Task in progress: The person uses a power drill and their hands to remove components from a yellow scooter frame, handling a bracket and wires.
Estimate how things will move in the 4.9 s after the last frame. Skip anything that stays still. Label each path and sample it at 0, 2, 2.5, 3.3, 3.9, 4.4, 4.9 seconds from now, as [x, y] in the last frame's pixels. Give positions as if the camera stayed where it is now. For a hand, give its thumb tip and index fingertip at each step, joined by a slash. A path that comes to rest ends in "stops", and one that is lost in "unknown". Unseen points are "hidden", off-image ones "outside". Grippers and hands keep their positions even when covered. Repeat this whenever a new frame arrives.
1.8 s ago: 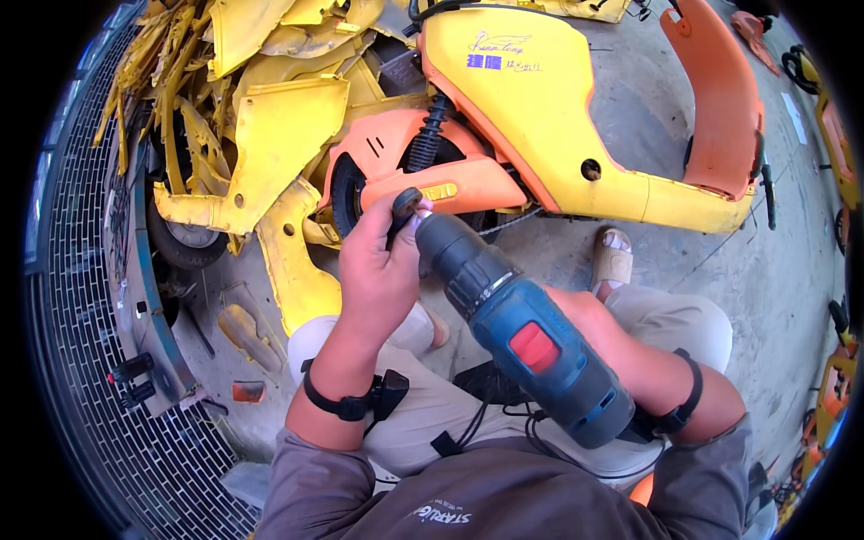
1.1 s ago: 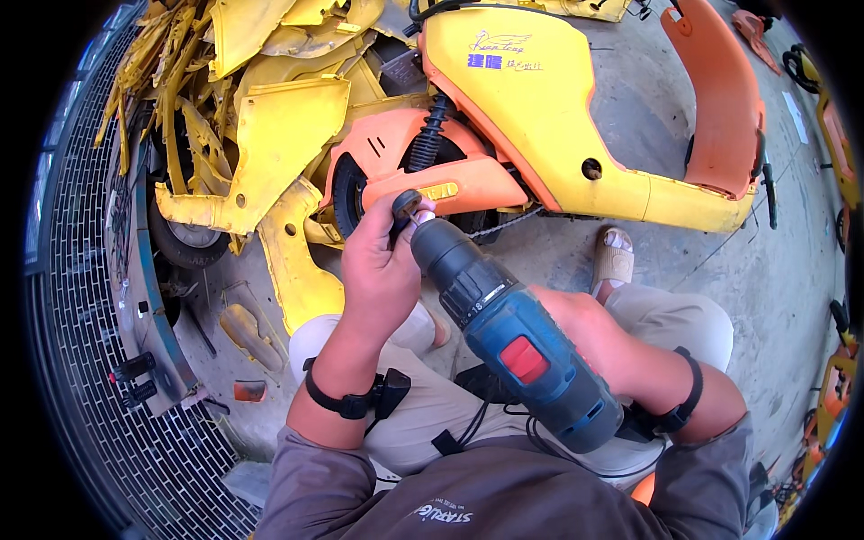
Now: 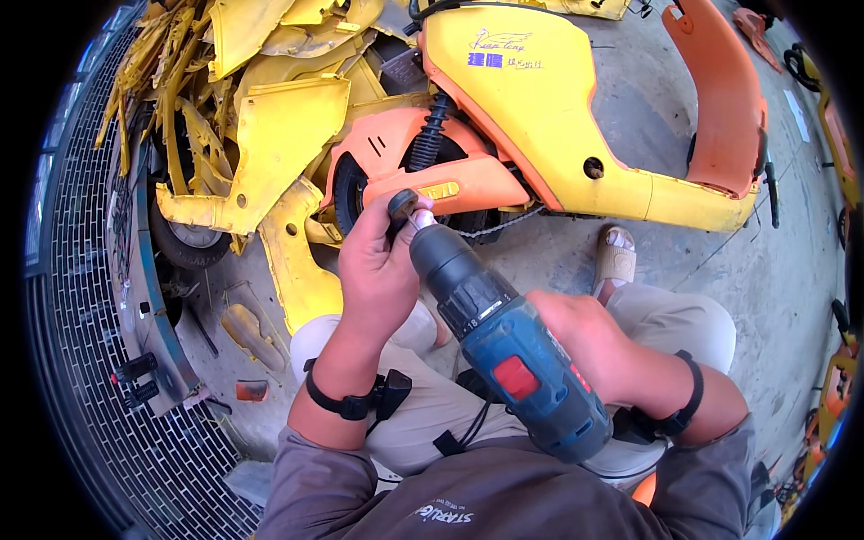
blue cordless power drill: [517, 351] hidden [527, 352] [529, 354] [534, 355] stops

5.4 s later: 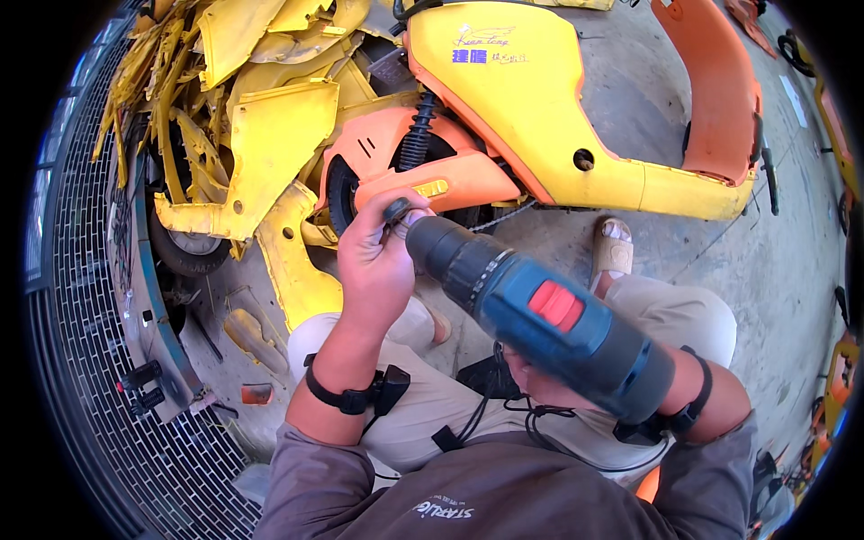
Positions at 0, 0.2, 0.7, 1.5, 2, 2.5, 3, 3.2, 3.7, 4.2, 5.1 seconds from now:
blue cordless power drill: [543, 317] [561, 280] [541, 305] [511, 265] [453, 242] [516, 219] [452, 232] [437, 235] [438, 215] [574, 147] [709, 144]
dark metal bracket with ring ends: [394, 215] [392, 216] [402, 215] [379, 208] [389, 193] [400, 177] [556, 280] [587, 242] [540, 245] [368, 205] hidden
left hand: [420, 215]/[421, 204] [416, 215]/[418, 204] [415, 218]/[421, 205] [377, 186]/[388, 181] [407, 182]/[412, 174] [416, 174]/[423, 167] [519, 259]/[562, 234] [558, 249]/[585, 222] [529, 235]/[543, 213] [383, 199]/[393, 190] outside
right hand: [527, 389]/[513, 353] [534, 370]/[519, 353] [532, 376]/[515, 336] [544, 390]/[519, 354] [544, 328]/[524, 322] [518, 269]/[511, 260] [462, 265]/[472, 257] [458, 268]/[467, 263] [444, 249]/[451, 247] [529, 193]/[532, 159] [670, 131]/[661, 132]

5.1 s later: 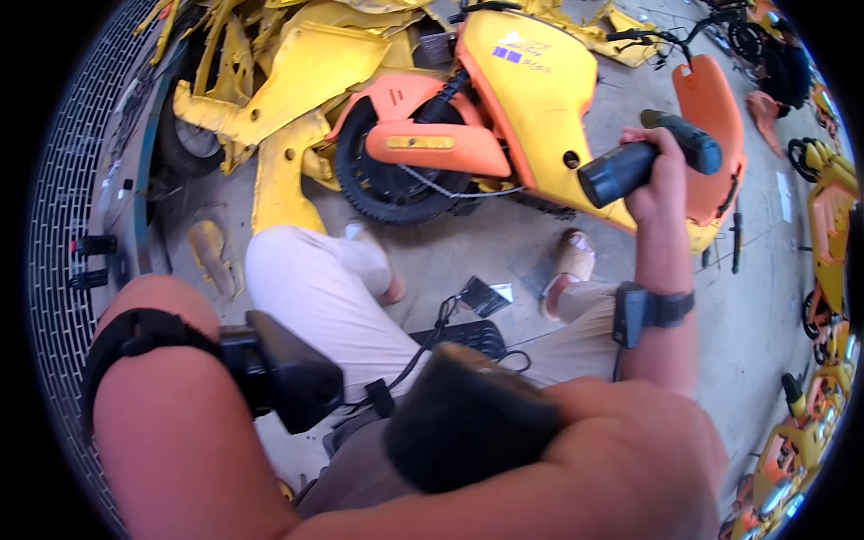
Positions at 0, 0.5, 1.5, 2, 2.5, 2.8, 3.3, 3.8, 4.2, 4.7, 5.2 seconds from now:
blue cordless power drill: [668, 146] [675, 167] [655, 135] [620, 132] [617, 133] [624, 138] [616, 133] [559, 124] [618, 144] [588, 172] [540, 193]
left hand: [533, 479]/[587, 465] [595, 290]/[602, 273] [534, 188]/[535, 177] [574, 204]/[577, 193] [574, 217]/[576, 208] [565, 213]/[566, 204] [547, 202]/[546, 195] [497, 181]/[493, 177] [464, 154]/[470, 146] [457, 139]/[467, 125] [457, 124]/[473, 119]
right hand: [638, 130]/[632, 131] [649, 155]/[646, 157] [655, 123]/[624, 100] [617, 102]/[593, 92] [620, 100]/[590, 89] [618, 101]/[586, 90] [607, 98]/[572, 86] [592, 99]/[555, 87] [599, 106]/[573, 105] [555, 187]/[538, 168] [507, 231]/[504, 199]

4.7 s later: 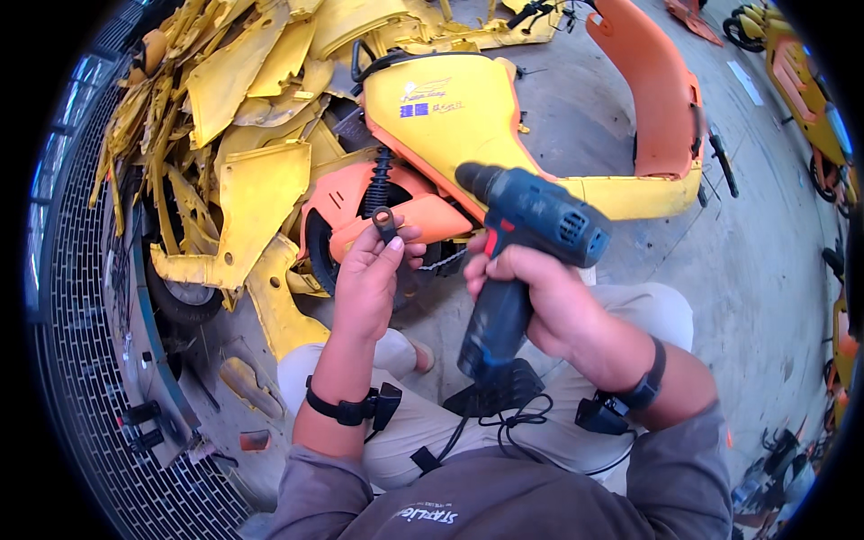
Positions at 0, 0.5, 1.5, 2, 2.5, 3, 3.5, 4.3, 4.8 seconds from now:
blue cordless power drill: [529, 227] [488, 272] [462, 301] [451, 307] [431, 299] [591, 143] [597, 127] [481, 258] [440, 291]
dark metal bracket with ring ends: [387, 232] [387, 238] [379, 222] [374, 224] hidden hidden hidden [367, 232] [328, 230]
left hand: [395, 241]/[400, 218] [386, 229]/[401, 212] [387, 228]/[386, 213] [382, 230]/[380, 214] [350, 230]/[346, 204] [361, 209]/[372, 203] [415, 205]/[422, 202] [362, 215]/[378, 213] [338, 232]/[350, 224]
right hand: [496, 266]/[478, 245] [469, 324]/[455, 294] [471, 335]/[459, 288] [463, 341]/[450, 290] [447, 329]/[445, 295] [555, 150]/[540, 142] [555, 132]/[547, 122] [460, 320]/[430, 255] [432, 324]/[398, 273]

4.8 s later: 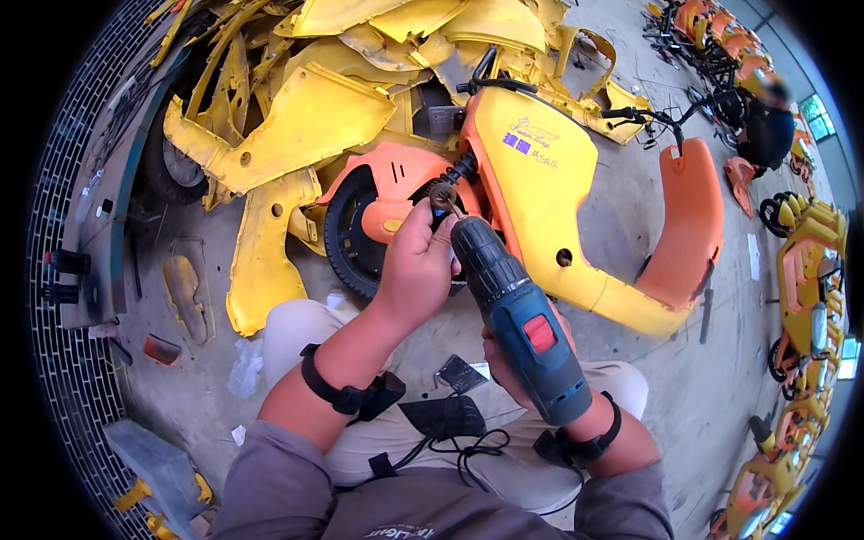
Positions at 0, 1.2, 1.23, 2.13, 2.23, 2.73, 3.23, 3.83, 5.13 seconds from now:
blue cordless power drill: [522, 321] [533, 356] [534, 356] [539, 354] [539, 353] [546, 352] [546, 353] [546, 353] [535, 355]
dark metal bracket with ring ends: [441, 211] [455, 220] [456, 220] [457, 219] [458, 220] stops
left hand: [452, 219]/[465, 218] [475, 233]/[464, 223] [476, 233]/[464, 222] [476, 235]/[465, 223] [476, 234]/[465, 224] [458, 232]/[466, 220] stops
right hand: [490, 345]/[497, 289] [526, 365]/[519, 324] [526, 366]/[520, 323] [512, 379]/[527, 321] [515, 376]/[528, 321] [551, 350]/[528, 327] [542, 353]/[529, 322] [530, 375]/[533, 307] [514, 382]/[523, 311]

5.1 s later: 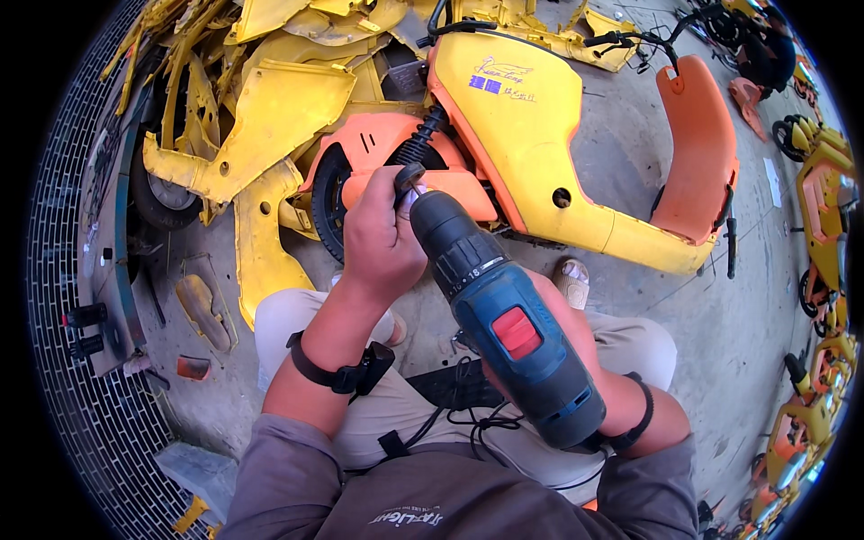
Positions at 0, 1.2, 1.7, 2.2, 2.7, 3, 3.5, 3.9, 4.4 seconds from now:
blue cordless power drill: [510, 321] [494, 329] [485, 334] [493, 337] [504, 327] [506, 313] [517, 298] [518, 293] [548, 290]
dark metal bracket with ring ends: [408, 184] [410, 185] [408, 187] [412, 192] [429, 197] [437, 201] [433, 196] [424, 189] [430, 199]
left hand: [411, 194]/[414, 179] [439, 217]/[439, 195] [397, 192]/[431, 211] [413, 214]/[435, 213] [440, 232]/[457, 222] [458, 233]/[473, 215] [436, 217]/[434, 193] [425, 207]/[423, 183] [433, 213]/[437, 190]
right hand: [489, 355]/[491, 270] [478, 354]/[486, 269] [477, 360]/[489, 270] [484, 370]/[495, 272] [488, 360]/[495, 277] [486, 348]/[493, 276] [478, 346]/[501, 268] [482, 336]/[498, 267] [509, 335]/[508, 331]

